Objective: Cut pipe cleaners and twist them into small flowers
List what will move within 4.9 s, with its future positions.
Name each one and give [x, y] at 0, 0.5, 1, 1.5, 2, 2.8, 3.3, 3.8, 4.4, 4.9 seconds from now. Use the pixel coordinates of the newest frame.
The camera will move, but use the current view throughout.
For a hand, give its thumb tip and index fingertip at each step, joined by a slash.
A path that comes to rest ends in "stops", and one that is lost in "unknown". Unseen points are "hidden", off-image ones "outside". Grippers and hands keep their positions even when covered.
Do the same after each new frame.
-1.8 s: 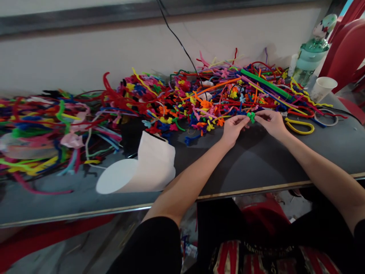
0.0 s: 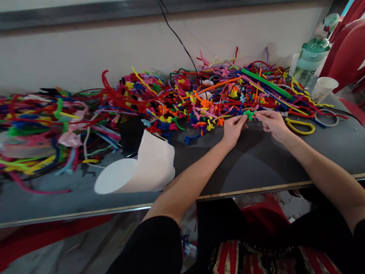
left hand: [249, 114]/[250, 118] [251, 117]/[249, 120] [251, 119]/[250, 124] [251, 116]/[250, 119] [250, 119]/[252, 116] [254, 121]/[252, 122] [250, 117]/[250, 118] [253, 118]/[250, 118] [257, 123]/[250, 113] [256, 123]/[251, 119]
right hand: [253, 114]/[253, 116] [251, 120]/[253, 122] [248, 121]/[253, 123] [253, 118]/[255, 119] [255, 119]/[254, 119] [251, 118]/[253, 120] [253, 115]/[254, 118] [252, 117]/[253, 118] [252, 119]/[252, 121] [251, 123]/[252, 125]

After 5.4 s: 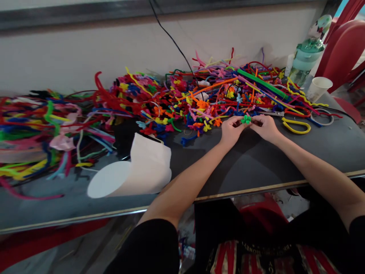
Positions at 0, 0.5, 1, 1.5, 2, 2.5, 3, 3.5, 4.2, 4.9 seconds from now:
left hand: [251, 122]/[248, 120] [248, 119]/[247, 122] [249, 121]/[250, 124] [246, 122]/[249, 118] [247, 122]/[249, 116] [250, 121]/[250, 118] [250, 121]/[250, 120] [248, 119]/[249, 116] [245, 116]/[249, 118] [250, 121]/[249, 118]
right hand: [248, 124]/[247, 126] [251, 121]/[246, 119] [249, 117]/[249, 120] [249, 119]/[250, 121] [250, 119]/[250, 120] [246, 117]/[250, 122] [245, 121]/[250, 124] [247, 116]/[253, 122] [248, 116]/[251, 122] [250, 118]/[250, 118]

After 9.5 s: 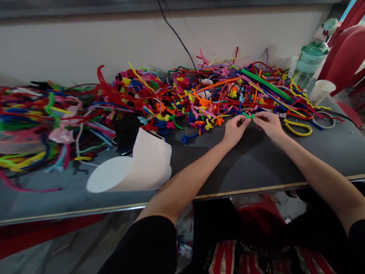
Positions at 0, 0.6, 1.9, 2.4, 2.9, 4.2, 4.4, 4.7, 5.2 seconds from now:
small green pipe cleaner flower: [250, 116] [253, 117] [254, 120] [251, 118] [251, 121] [250, 117] [254, 124] [251, 121] [251, 119]

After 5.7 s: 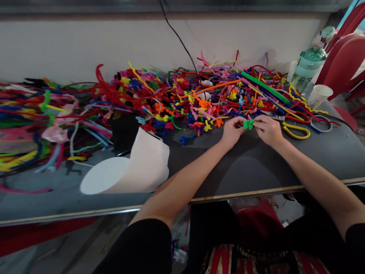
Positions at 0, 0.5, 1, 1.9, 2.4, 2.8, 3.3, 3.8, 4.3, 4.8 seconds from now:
left hand: [253, 126]/[246, 126] [250, 124]/[251, 123] [250, 123]/[253, 120] [253, 127]/[251, 126] [259, 132]/[256, 118] [254, 126]/[253, 124] [252, 123]/[252, 122] [250, 122]/[250, 124] [253, 125]/[249, 130] [251, 123]/[251, 122]
right hand: [254, 125]/[248, 128] [252, 128]/[249, 128] [254, 128]/[251, 131] [255, 132]/[247, 134] [255, 131]/[251, 130] [255, 128]/[248, 118] [252, 125]/[249, 120] [255, 123]/[249, 120] [255, 126]/[248, 122] [253, 125]/[252, 116]

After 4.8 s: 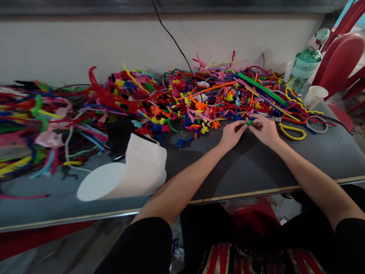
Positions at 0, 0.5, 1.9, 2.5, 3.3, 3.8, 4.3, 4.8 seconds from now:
small green pipe cleaner flower: [249, 123] [246, 128] [246, 128] [242, 128] hidden hidden hidden hidden
long green pipe cleaner: [261, 88] [261, 88] [261, 88] [259, 86] [256, 73] [254, 68] [252, 96] [250, 123]
long green pipe cleaner: [261, 89] [261, 89] [261, 89] [258, 87] [254, 75] [254, 69] [251, 110] [251, 110]
left hand: [248, 125]/[248, 124] [245, 125]/[241, 116] [248, 129]/[250, 129] [245, 127]/[249, 127] [247, 129]/[250, 130] [244, 127]/[247, 129] [244, 128]/[247, 129] [243, 121]/[239, 109]
right hand: [250, 127]/[248, 117] [259, 117]/[258, 113] [265, 104]/[259, 95] [267, 81]/[266, 87] [263, 88]/[265, 84] [268, 76]/[265, 74] unknown

